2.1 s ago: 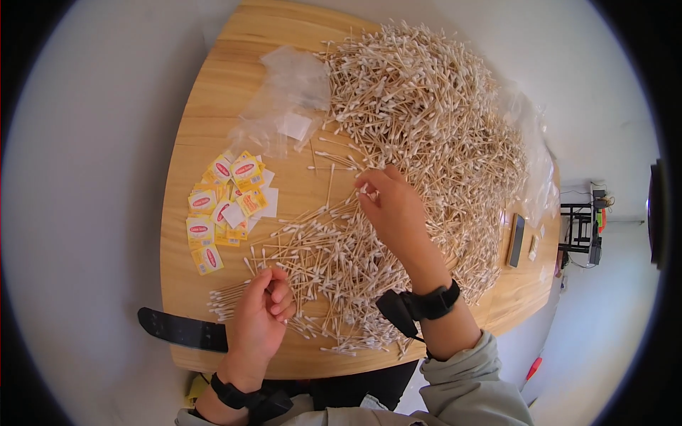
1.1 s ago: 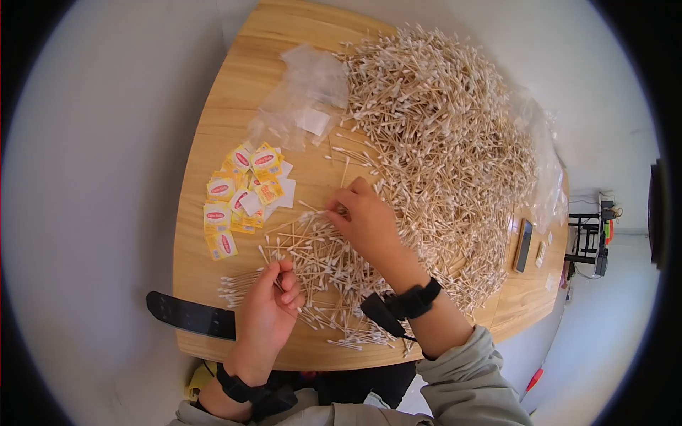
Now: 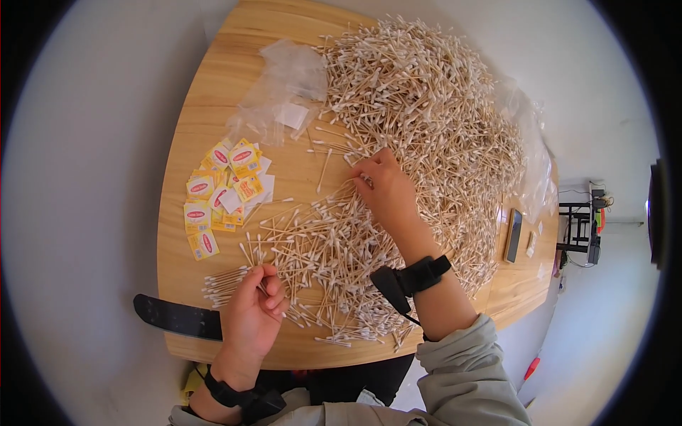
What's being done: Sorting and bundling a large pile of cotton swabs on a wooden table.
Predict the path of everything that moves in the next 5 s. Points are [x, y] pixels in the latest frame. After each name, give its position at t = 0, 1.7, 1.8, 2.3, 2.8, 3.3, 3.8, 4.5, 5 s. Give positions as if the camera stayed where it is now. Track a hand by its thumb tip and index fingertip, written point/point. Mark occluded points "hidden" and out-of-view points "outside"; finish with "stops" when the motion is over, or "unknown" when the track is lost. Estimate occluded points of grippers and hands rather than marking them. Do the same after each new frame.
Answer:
small bundle of cotton swabs: [265, 292] [283, 299] [284, 299] [252, 303] [250, 301] [252, 301] [249, 304] [254, 305] [284, 310]
left hand: [258, 268]/[269, 272] [268, 270]/[284, 266] [267, 272]/[284, 267] [242, 279]/[252, 277] [241, 277]/[251, 276] [242, 278]/[252, 276] [238, 281]/[249, 280] [247, 282]/[257, 282] [263, 282]/[285, 284]
right hand: [360, 180]/[359, 175] [341, 238]/[341, 227] [318, 273]/[319, 261] [380, 197]/[390, 170] [392, 174]/[397, 166] [361, 231]/[356, 218] [412, 231]/[419, 214] [343, 198]/[346, 196] [310, 304]/[305, 295]

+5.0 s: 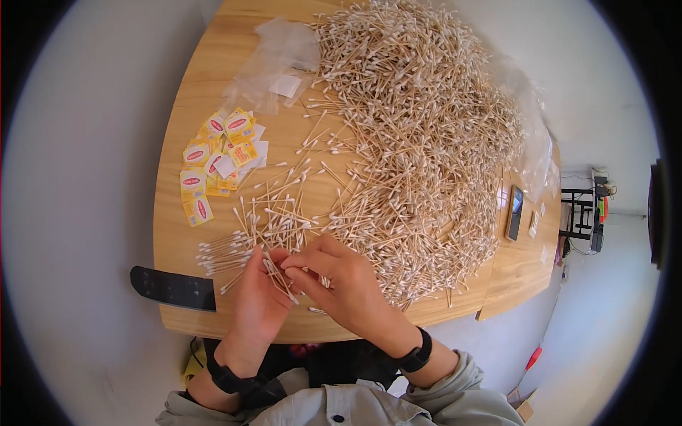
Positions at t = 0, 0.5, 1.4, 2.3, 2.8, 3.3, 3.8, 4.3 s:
small bundle of cotton swabs: [278, 277] [237, 314] [221, 316] [307, 317] [271, 322] [259, 313] [266, 308] [285, 316]
left hand: [257, 248]/[280, 250] [228, 285]/[239, 297] [209, 295]/[225, 285] [307, 307]/[316, 300] [268, 296]/[279, 305] [249, 287]/[263, 293] [258, 282]/[270, 290] [280, 290]/[292, 297]
right hand: [303, 267]/[298, 257] [352, 215]/[357, 187] [294, 289]/[289, 270] [318, 324]/[312, 319] [314, 345]/[312, 340] [348, 268]/[353, 243] [406, 320]/[436, 297] [393, 243]/[425, 218]

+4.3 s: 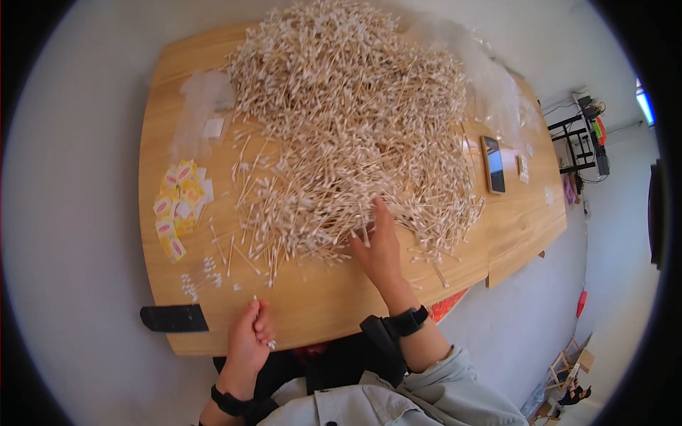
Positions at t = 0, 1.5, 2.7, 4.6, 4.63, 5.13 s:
small bundle of cotton swabs: [262, 325] [259, 301] [270, 305] [267, 293] [267, 292] [250, 293]
left hand: [252, 302]/[264, 307] [251, 280]/[262, 284] [262, 285]/[273, 289] [250, 262]/[261, 286] [248, 261]/[259, 286] [229, 263]/[243, 287]
right hand: [352, 236]/[377, 202] [412, 135]/[404, 115] [359, 148]/[357, 144] [289, 300]/[289, 295] [289, 293]/[289, 289] [313, 158]/[315, 149]

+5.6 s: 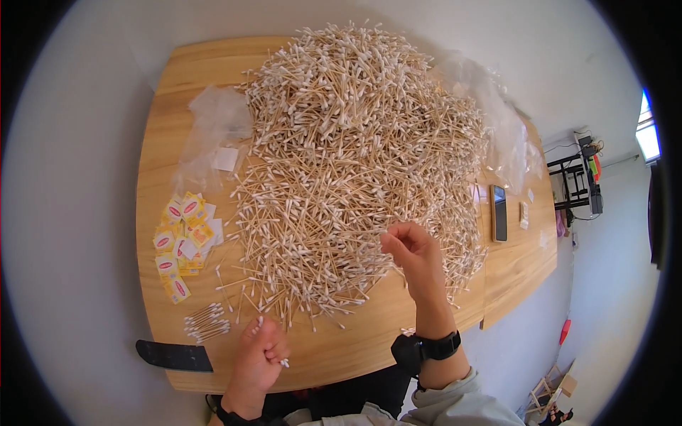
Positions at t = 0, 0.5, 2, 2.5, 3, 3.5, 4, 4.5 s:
small bundle of cotton swabs: [271, 344] [276, 346] [284, 347] [296, 349] [292, 350] [304, 352] stops
left hand: [258, 316]/[270, 336] [271, 319]/[284, 331] [273, 320]/[284, 326] [290, 323]/[302, 327] [284, 324]/[296, 328] [292, 325]/[311, 326] [288, 326]/[305, 329] [294, 328]/[309, 327]
right hand: [384, 239]/[385, 236] [287, 211]/[285, 202] [386, 258]/[388, 244] [359, 292]/[359, 279] [401, 248]/[394, 243] [369, 298]/[357, 291] [346, 303]/[345, 293] [369, 294]/[367, 290]

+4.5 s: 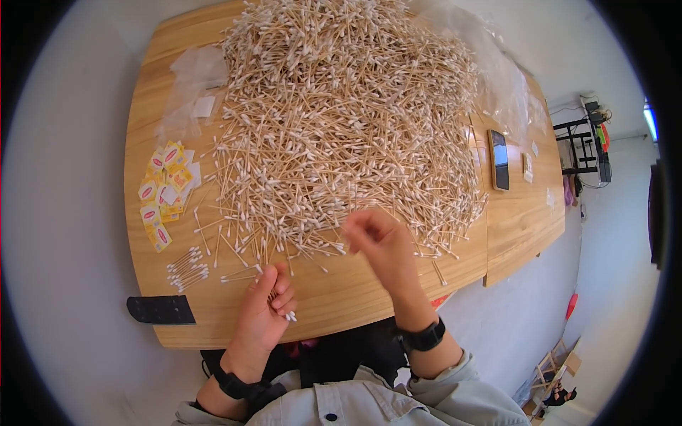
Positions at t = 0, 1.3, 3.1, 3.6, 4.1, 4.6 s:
small bundle of cotton swabs: [275, 297] [297, 303] [272, 289] [271, 305] [278, 313] [280, 303]
left hand: [268, 268]/[283, 268] [290, 273]/[310, 265] [271, 260]/[288, 253] [267, 277]/[281, 275] [278, 287]/[290, 288] [278, 276]/[290, 277]
right hand: [345, 229]/[344, 225] [323, 268]/[323, 254] [360, 207]/[365, 202] [323, 278]/[325, 265] [385, 265]/[389, 257] [366, 155]/[407, 124]

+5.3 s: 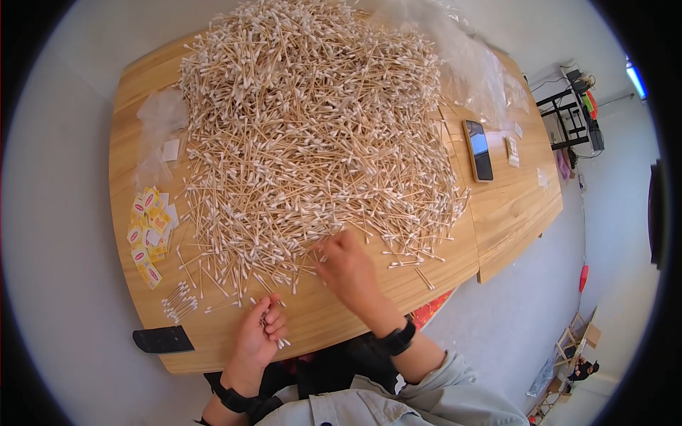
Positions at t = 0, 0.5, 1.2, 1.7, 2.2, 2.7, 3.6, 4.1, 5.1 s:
small bundle of cotton swabs: [269, 324] [269, 323] [263, 320] [261, 321] [263, 316] [261, 313] [254, 319] [294, 311] [265, 315]
loose clump of cotton swabs: hidden hidden hidden hidden [295, 169] [331, 214] hidden hidden hidden
left hand: [265, 300]/[275, 299] [267, 300]/[277, 300] [259, 295]/[272, 294] [257, 296]/[268, 295] [262, 291]/[272, 291] [260, 289]/[270, 290] [250, 292]/[262, 292] [296, 286]/[310, 288] [250, 279]/[262, 289]
right hand: [324, 260]/[323, 248] [329, 235]/[336, 227] [335, 218]/[336, 197] [370, 164]/[383, 144] [325, 207]/[312, 181] [356, 240]/[345, 230] [357, 201]/[361, 172] [326, 285]/[325, 278] [388, 135]/[384, 136]

